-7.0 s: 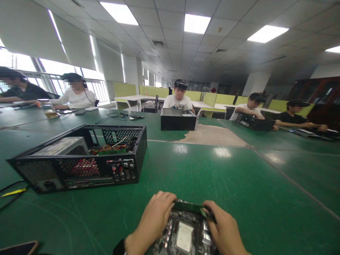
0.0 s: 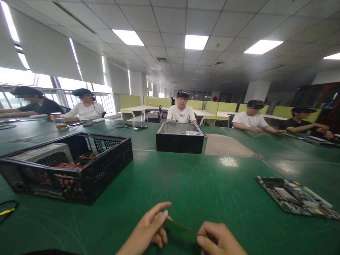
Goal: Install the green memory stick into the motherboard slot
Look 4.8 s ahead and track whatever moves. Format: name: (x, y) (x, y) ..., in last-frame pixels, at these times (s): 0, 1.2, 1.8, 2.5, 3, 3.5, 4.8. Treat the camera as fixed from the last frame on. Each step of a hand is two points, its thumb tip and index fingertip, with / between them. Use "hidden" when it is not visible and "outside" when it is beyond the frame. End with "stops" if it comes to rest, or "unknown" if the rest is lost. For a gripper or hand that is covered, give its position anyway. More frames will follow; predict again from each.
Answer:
green memory stick: (182, 231) (192, 175) (225, 173) (218, 171) (211, 170) (199, 168) (203, 166)
left hand: (169, 213)/(172, 211) (185, 196)/(174, 168) (201, 207)/(185, 174) (185, 193)/(184, 170) (189, 197)/(183, 170) (174, 183)/(174, 166) (185, 199)/(174, 170)

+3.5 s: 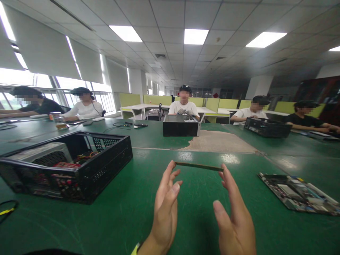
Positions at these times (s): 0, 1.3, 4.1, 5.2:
green memory stick: (199, 166) (203, 164) (226, 178) (216, 188)
left hand: (173, 183)/(173, 164) (184, 200)/(172, 170) (168, 222)/(166, 168) unknown
right hand: (217, 202)/(226, 172) (238, 210)/(236, 170) (253, 230)/(267, 196) (273, 200)/(231, 166)

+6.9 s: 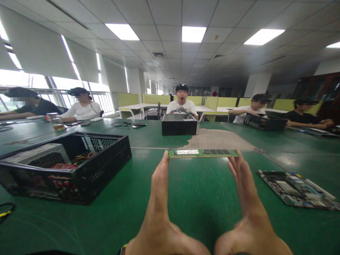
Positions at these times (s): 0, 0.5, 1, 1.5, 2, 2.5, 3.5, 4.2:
left hand: outside/(161, 170) outside/(186, 177) (205, 242)/(194, 187) (189, 209)/(197, 185) (189, 212)/(201, 187) (189, 210)/(200, 187) (188, 211)/(202, 186) (190, 208)/(201, 186)
right hand: (211, 253)/(244, 167) (214, 251)/(225, 177) (211, 235)/(215, 184) (208, 213)/(209, 187) (209, 210)/(208, 185) (210, 210)/(207, 188) (210, 206)/(207, 186) (213, 206)/(207, 187)

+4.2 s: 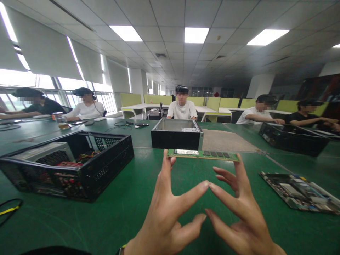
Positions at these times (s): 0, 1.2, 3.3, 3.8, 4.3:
green memory stick: (203, 154) (203, 156) (225, 173) (223, 170) (220, 167)
left hand: (193, 207)/(205, 186) (190, 217)/(206, 186) (171, 188)/(171, 176) unknown
right hand: (216, 206)/(211, 187) (214, 217)/(211, 188) (236, 209)/(268, 169) (228, 214)/(265, 173) (225, 212)/(262, 167)

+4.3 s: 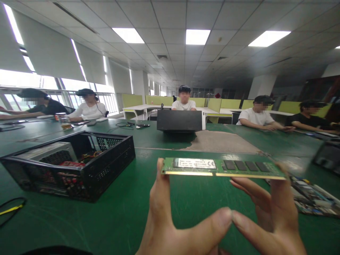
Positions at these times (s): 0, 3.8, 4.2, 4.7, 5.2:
green memory stick: (222, 168) (227, 159) (210, 152) stops
right hand: (226, 213)/(264, 169) (226, 208)/(245, 183) (218, 203)/(216, 182) stops

